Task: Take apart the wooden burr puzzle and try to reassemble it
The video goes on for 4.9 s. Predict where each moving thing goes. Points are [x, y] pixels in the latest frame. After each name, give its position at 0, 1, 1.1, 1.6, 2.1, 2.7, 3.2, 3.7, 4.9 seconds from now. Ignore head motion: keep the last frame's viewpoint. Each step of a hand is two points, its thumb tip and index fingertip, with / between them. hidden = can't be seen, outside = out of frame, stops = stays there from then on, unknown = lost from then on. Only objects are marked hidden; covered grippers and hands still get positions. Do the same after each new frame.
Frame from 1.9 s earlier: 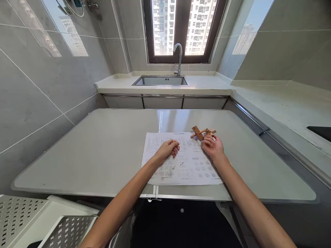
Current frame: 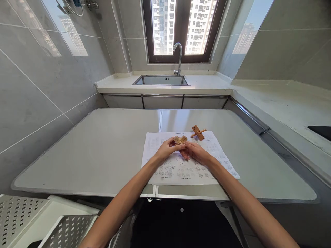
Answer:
light wooden burr puzzle: [180, 141] [181, 144] [181, 144] [182, 144] [183, 147] [185, 153] [184, 151] [184, 147] [181, 140]
light notched wooden block: hidden hidden hidden hidden hidden hidden hidden [180, 144] [157, 135]
left hand: [185, 146]/[183, 144] [186, 153]/[186, 142] [186, 153]/[186, 143] [188, 152]/[186, 141] [188, 155]/[189, 145] [184, 165]/[195, 149] [184, 163]/[192, 144] [179, 153]/[186, 138] [162, 138]/[156, 129]
right hand: [184, 142]/[182, 151] [181, 151]/[183, 157] [181, 151]/[183, 157] [182, 150]/[182, 156] [181, 154]/[184, 161] [184, 159]/[183, 163] [183, 155]/[184, 162] [182, 154]/[182, 160] [182, 144]/[177, 148]

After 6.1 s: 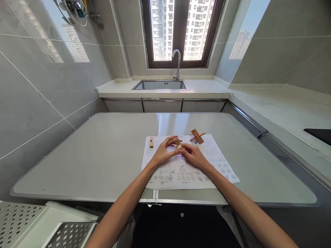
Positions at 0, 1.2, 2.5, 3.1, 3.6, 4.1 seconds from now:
light wooden burr puzzle: [178, 143] [172, 144] [155, 143] stops
left hand: [183, 151]/[179, 137] [177, 142]/[172, 137] [156, 147]/[156, 136] [159, 150]/[158, 135] [161, 149]/[158, 134] [160, 147]/[158, 134]
right hand: [179, 149]/[179, 152] [178, 155]/[181, 156] [159, 146]/[164, 145] [197, 173]/[194, 172] [205, 173]/[203, 174] [203, 163]/[202, 161]

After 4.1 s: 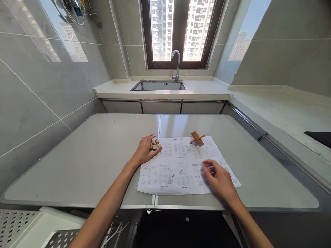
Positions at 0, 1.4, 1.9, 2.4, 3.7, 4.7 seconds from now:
brown wooden cross puzzle: [197, 139] [197, 134] [184, 136] [181, 141] [180, 142] [181, 144]
left hand: [160, 150]/[157, 137] [159, 140]/[159, 135] [181, 147]/[177, 143] [186, 154]/[180, 137] [184, 155]/[179, 138] [183, 159]/[182, 139]
right hand: [204, 167]/[203, 165] [195, 144]/[194, 137] [190, 137]/[188, 141] [188, 143]/[186, 145] [187, 141]/[183, 145] [186, 142]/[183, 145]

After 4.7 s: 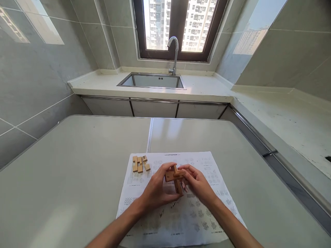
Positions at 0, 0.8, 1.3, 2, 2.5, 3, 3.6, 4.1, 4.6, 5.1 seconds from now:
brown wooden cross puzzle: [175, 177] [175, 176] [177, 174] [173, 174] [170, 169] [173, 171] [175, 174] [175, 175] [182, 166] [183, 168]
brown notched wooden slat: hidden hidden hidden hidden hidden hidden hidden [174, 183] [174, 176] [174, 175]
left hand: [178, 194]/[177, 166] [181, 195]/[176, 166] [181, 194]/[174, 164] [181, 190]/[175, 166] [166, 168]/[172, 163] [173, 178]/[174, 164] [171, 183]/[173, 166] [178, 198]/[176, 164] [175, 182]/[173, 181] [171, 179]/[167, 188]
right hand: [183, 170]/[178, 171] [184, 170]/[179, 170] [191, 165]/[187, 164] [185, 167]/[186, 168] [182, 172]/[180, 170] [174, 185]/[172, 169] [175, 183]/[172, 168] [179, 179]/[174, 168] [182, 174]/[179, 165] [182, 172]/[183, 160]

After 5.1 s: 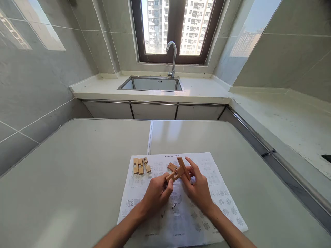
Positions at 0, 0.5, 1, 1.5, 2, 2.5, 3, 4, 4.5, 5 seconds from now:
left hand: [172, 180]/[168, 188] [174, 182]/[168, 189] [174, 182]/[169, 192] [174, 182]/[172, 193] [174, 181]/[171, 193] [175, 183]/[172, 194] [175, 184]/[171, 195] [175, 186]/[168, 194] stops

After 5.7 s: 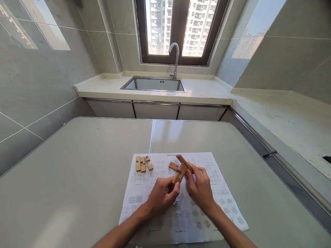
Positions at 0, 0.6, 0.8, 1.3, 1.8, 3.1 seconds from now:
brown wooden cross puzzle: [184, 163] [190, 159] [188, 161] [184, 166] [180, 168] [164, 171]
brown notched wooden slat: [176, 167] [176, 167] [176, 167] [176, 167] [175, 171] [163, 175]
brown notched wooden slat: [179, 174] [174, 171] [177, 182] [176, 179] [178, 181] [165, 180]
left hand: [180, 184]/[173, 192] [172, 178]/[166, 188] [173, 180]/[164, 190] [170, 174]/[163, 184] [174, 181]/[172, 185] [173, 177]/[166, 165]
right hand: [189, 171]/[184, 164] [194, 165]/[190, 169] [193, 165]/[188, 166] [188, 168]/[185, 166] [185, 171]/[180, 167] [185, 173]/[182, 168]

